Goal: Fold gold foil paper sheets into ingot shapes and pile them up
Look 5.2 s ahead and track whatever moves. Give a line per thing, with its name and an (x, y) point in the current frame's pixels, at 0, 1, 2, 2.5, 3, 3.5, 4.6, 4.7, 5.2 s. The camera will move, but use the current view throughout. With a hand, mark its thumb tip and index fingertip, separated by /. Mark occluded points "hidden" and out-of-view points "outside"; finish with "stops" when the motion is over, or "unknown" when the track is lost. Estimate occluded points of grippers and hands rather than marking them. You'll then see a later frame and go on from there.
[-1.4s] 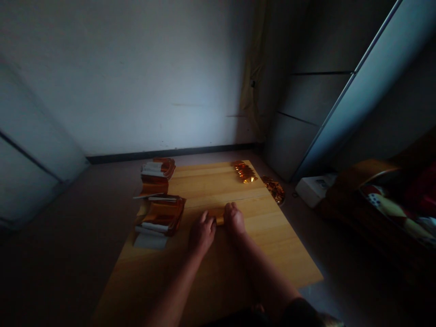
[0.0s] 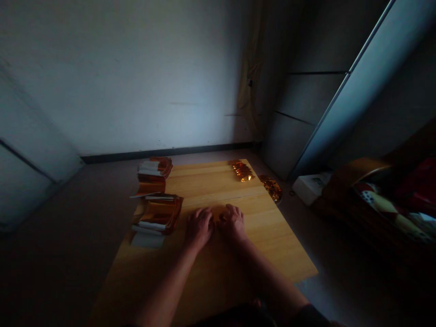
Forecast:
left hand: (211, 222)/(214, 217) (206, 224)/(213, 217) (211, 222)/(215, 212) (211, 224)/(214, 211) (210, 225)/(215, 211) (210, 221)/(214, 216) (209, 210)/(206, 215) stops
right hand: (221, 220)/(220, 218) (234, 217)/(226, 211) (223, 225)/(222, 217) (223, 220)/(222, 218) (223, 219)/(221, 217) (220, 222)/(220, 214) (226, 206)/(224, 203) stops

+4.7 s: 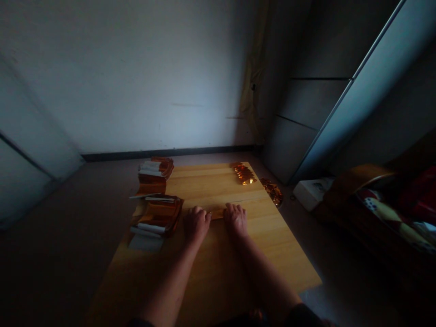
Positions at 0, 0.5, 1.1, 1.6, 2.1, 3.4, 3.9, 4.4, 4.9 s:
left hand: (209, 213)/(206, 218) (209, 213)/(206, 218) (209, 211)/(206, 217) (209, 212)/(206, 212) (211, 213)/(211, 214) (205, 219)/(211, 215) (205, 219)/(212, 215) (208, 221)/(211, 209) (207, 220)/(209, 219)
right hand: (226, 210)/(225, 207) (227, 210)/(225, 207) (226, 211)/(225, 212) (225, 213)/(224, 215) (225, 214)/(224, 217) (230, 216)/(224, 216) (234, 213)/(227, 209) (229, 217)/(226, 211) (230, 217)/(226, 216)

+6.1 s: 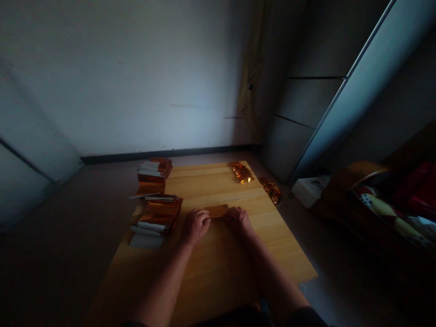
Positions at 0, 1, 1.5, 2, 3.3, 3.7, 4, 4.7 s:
left hand: (208, 218)/(211, 219) (208, 213)/(206, 218) (208, 213)/(205, 217) (208, 213)/(208, 213) (206, 226)/(213, 219) (206, 228)/(212, 219) stops
right hand: (226, 217)/(223, 217) (225, 212)/(227, 213) (226, 211)/(227, 212) (226, 212)/(229, 210) (221, 215)/(223, 212) (228, 213)/(224, 213) (233, 209)/(227, 207) (212, 215)/(216, 210)

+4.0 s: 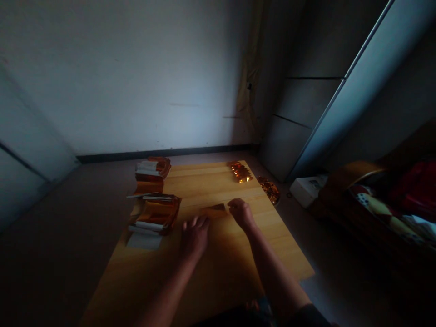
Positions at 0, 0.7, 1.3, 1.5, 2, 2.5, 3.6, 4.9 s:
right hand: (232, 209)/(226, 207) (211, 215)/(215, 210) (231, 209)/(232, 210) (227, 209)/(226, 209) (220, 217)/(215, 216) (230, 213)/(225, 211) (223, 212)/(223, 212) (220, 219)/(221, 216)

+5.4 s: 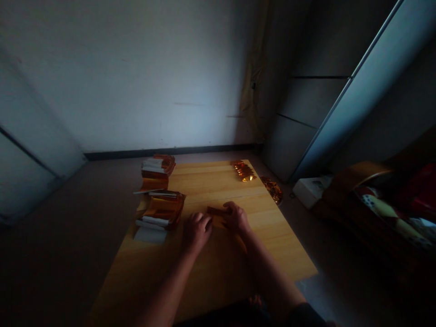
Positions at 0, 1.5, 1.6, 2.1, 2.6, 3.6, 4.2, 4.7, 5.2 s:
left hand: (210, 223)/(212, 219) (209, 221)/(210, 215) (208, 221)/(209, 213) (205, 219)/(205, 205) (205, 220)/(208, 210) (205, 224)/(210, 225) (205, 225)/(210, 225) (205, 223)/(208, 209) (205, 223)/(207, 214)
right hand: (223, 214)/(223, 206) (226, 216)/(222, 208) (227, 216)/(222, 206) (227, 216)/(221, 212) (227, 215)/(222, 217) (223, 217)/(220, 219) (226, 220)/(223, 218) (230, 220)/(224, 210) (227, 218)/(224, 217)

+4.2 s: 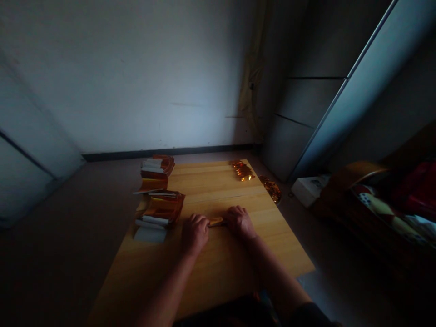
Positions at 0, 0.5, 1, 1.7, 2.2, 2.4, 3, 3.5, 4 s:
left hand: (204, 225)/(210, 225) (204, 222)/(208, 209) (204, 222)/(206, 214) (204, 223)/(209, 220) (204, 224)/(209, 222) (203, 224)/(209, 220) (205, 222)/(207, 212) stops

